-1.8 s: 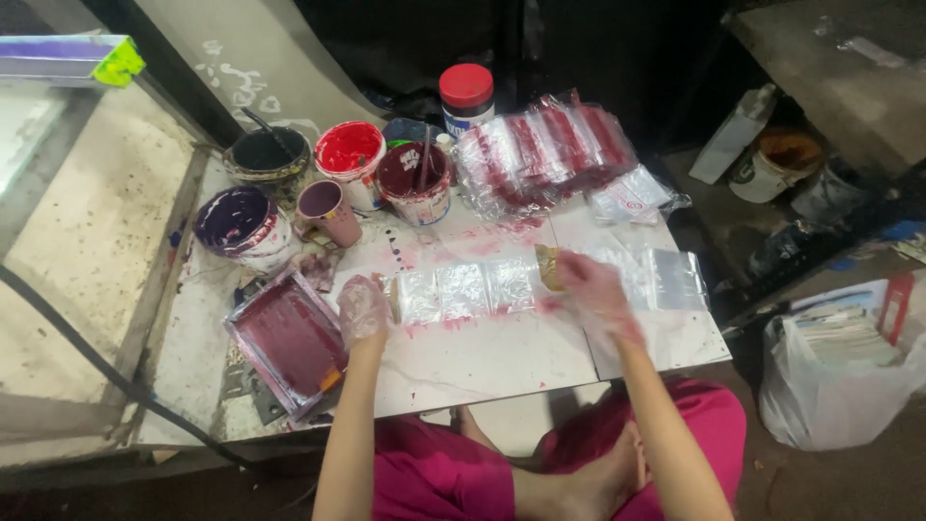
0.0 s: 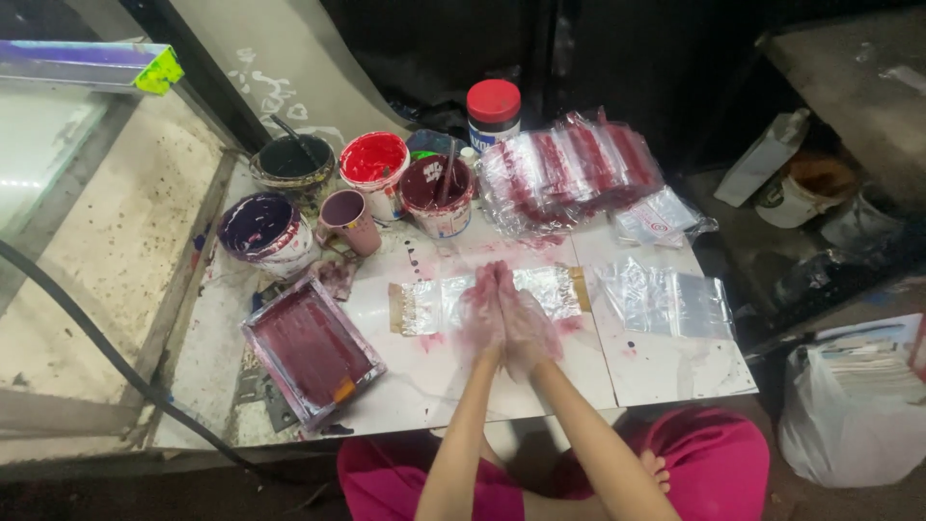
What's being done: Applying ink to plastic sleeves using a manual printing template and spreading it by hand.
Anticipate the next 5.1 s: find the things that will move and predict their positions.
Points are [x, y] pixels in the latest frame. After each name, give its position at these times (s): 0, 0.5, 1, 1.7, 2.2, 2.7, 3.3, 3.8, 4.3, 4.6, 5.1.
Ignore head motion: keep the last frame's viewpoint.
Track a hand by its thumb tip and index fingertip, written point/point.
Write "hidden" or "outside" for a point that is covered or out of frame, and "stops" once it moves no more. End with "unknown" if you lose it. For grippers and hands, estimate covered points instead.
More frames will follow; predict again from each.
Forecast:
ink-stained screen printing frame: [311, 349] [311, 349] [311, 349] [372, 319] [550, 296] [554, 293] [562, 290] [556, 296] stops
tub of maroon ink: [437, 194] [437, 194] [437, 194] [437, 194] [437, 194] [437, 194] [437, 194] [437, 194] [447, 194] [450, 207] [475, 241]
left hand: [500, 298]/[504, 272] [410, 270]/[417, 281] [316, 323]/[295, 339] [344, 335]/[328, 347] [516, 292]/[504, 296] [529, 289]/[516, 299] [455, 239]/[452, 258] [450, 231]/[422, 215] [440, 222]/[424, 215] [409, 207]/[429, 201] [466, 225]/[435, 194]
right hand: [501, 333]/[504, 256] [549, 296]/[582, 245] [627, 277]/[593, 263] [637, 298]/[589, 292] [631, 318]/[598, 302] [616, 314]/[599, 294] [633, 281]/[606, 277] [510, 217]/[512, 189] [470, 192]/[477, 175] [482, 205]/[490, 191] [513, 200]/[514, 214]

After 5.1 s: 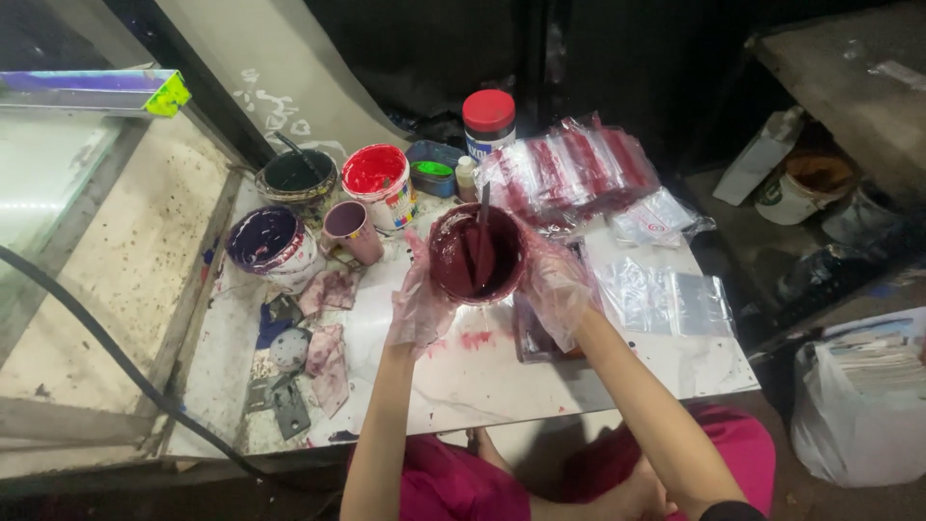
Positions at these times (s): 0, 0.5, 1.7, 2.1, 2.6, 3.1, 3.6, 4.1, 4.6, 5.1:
tub of maroon ink: [476, 256] [499, 262] [497, 272] [496, 266] [509, 247] [515, 247] [521, 246] [525, 236] [485, 225] [479, 211]
ink-coated stirring stick: [482, 232] [482, 232] [482, 232] [516, 250] [568, 256] [594, 257] [593, 275] [600, 280] [624, 271] [602, 262]
left hand: [466, 241]/[436, 212] [389, 228]/[453, 230] [440, 261]/[453, 246] [470, 283]/[453, 248] [501, 288]/[454, 236] [511, 288]/[461, 236] [510, 293]/[464, 243] [524, 281]/[475, 234] [483, 243]/[436, 227] [465, 240]/[447, 231]
right hand: [511, 215]/[513, 228] [516, 231]/[517, 244] [538, 232]/[526, 210] [521, 242]/[516, 235] [579, 274]/[578, 266] [576, 293]/[582, 293] [581, 298]/[575, 294] [597, 303]/[589, 298] [652, 296]/[643, 293] [628, 289]/[624, 281]

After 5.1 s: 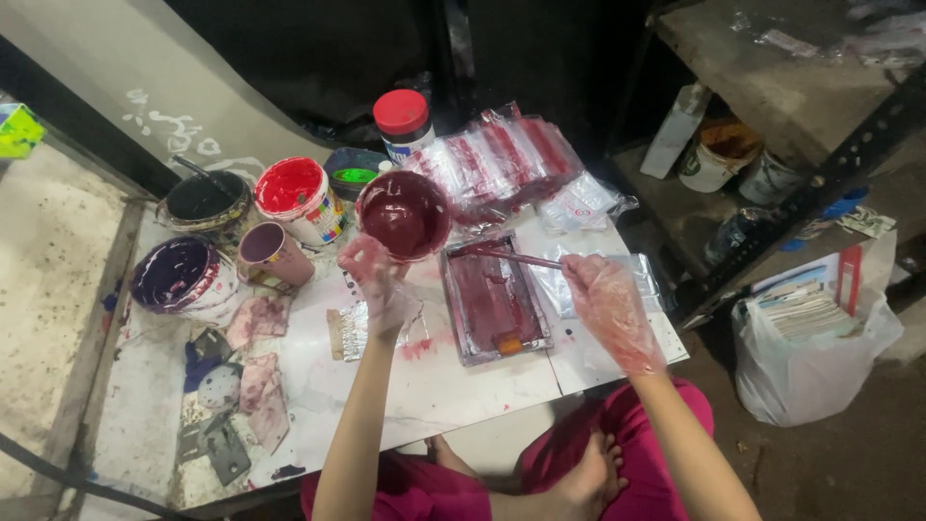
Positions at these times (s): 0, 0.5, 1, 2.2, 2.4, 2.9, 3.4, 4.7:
tub of maroon ink: [402, 217] [404, 232] [442, 243] [390, 235] [386, 232] [364, 234] [360, 222] [359, 228]
ink-coated stirring stick: [521, 259] [519, 274] [502, 231] [523, 258] [521, 272] [523, 273] [522, 288] [531, 269]
left hand: [390, 249]/[372, 241] [383, 246]/[355, 249] [441, 259]/[391, 242] [402, 262]/[360, 254] [402, 264]/[353, 248] [398, 270]/[354, 250] [372, 236]/[344, 229] [409, 335]/[408, 323]
right hand: [563, 277]/[558, 269] [556, 284]/[557, 278] [541, 262]/[535, 256] [567, 275]/[558, 270] [561, 285]/[557, 279] [559, 291]/[556, 284] [556, 309]/[559, 309] [566, 301]/[566, 289]

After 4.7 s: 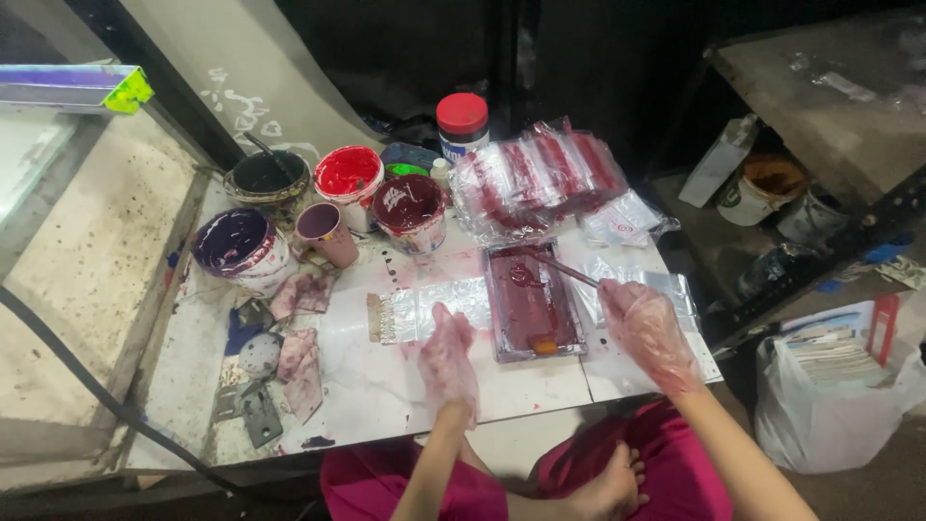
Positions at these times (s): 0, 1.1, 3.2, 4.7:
small orange squeegee: [543, 344] [543, 344] [543, 344] [523, 262]
left hand: [444, 319]/[443, 309] [460, 356]/[437, 330] [474, 326]/[476, 339] [524, 329]/[497, 304]
right hand: [599, 304]/[600, 293] [610, 259]/[598, 277] [585, 329]/[577, 322] [527, 263]/[520, 269]

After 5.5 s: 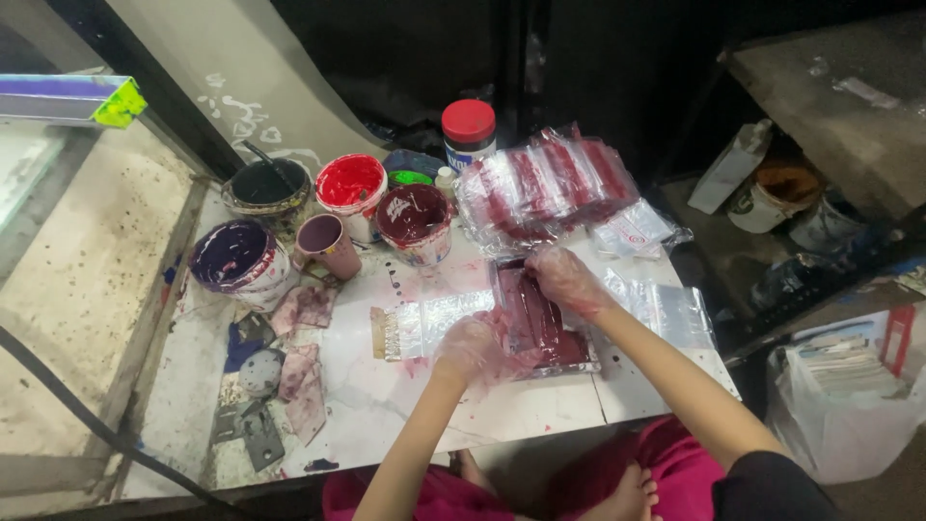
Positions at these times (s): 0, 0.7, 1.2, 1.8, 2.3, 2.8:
small orange squeegee: [532, 271] [536, 274] [552, 353] [552, 327] [535, 271] [547, 320]
left hand: [524, 344]/[511, 340] [528, 372]/[511, 336] [526, 352]/[511, 328] [531, 363]/[507, 335] [516, 377]/[500, 349] [513, 367]/[496, 348]
right hand: [537, 274]/[531, 277] [538, 276]/[534, 287] [573, 357]/[562, 364] [562, 330]/[550, 333] [537, 275]/[532, 281] [552, 338]/[550, 338]

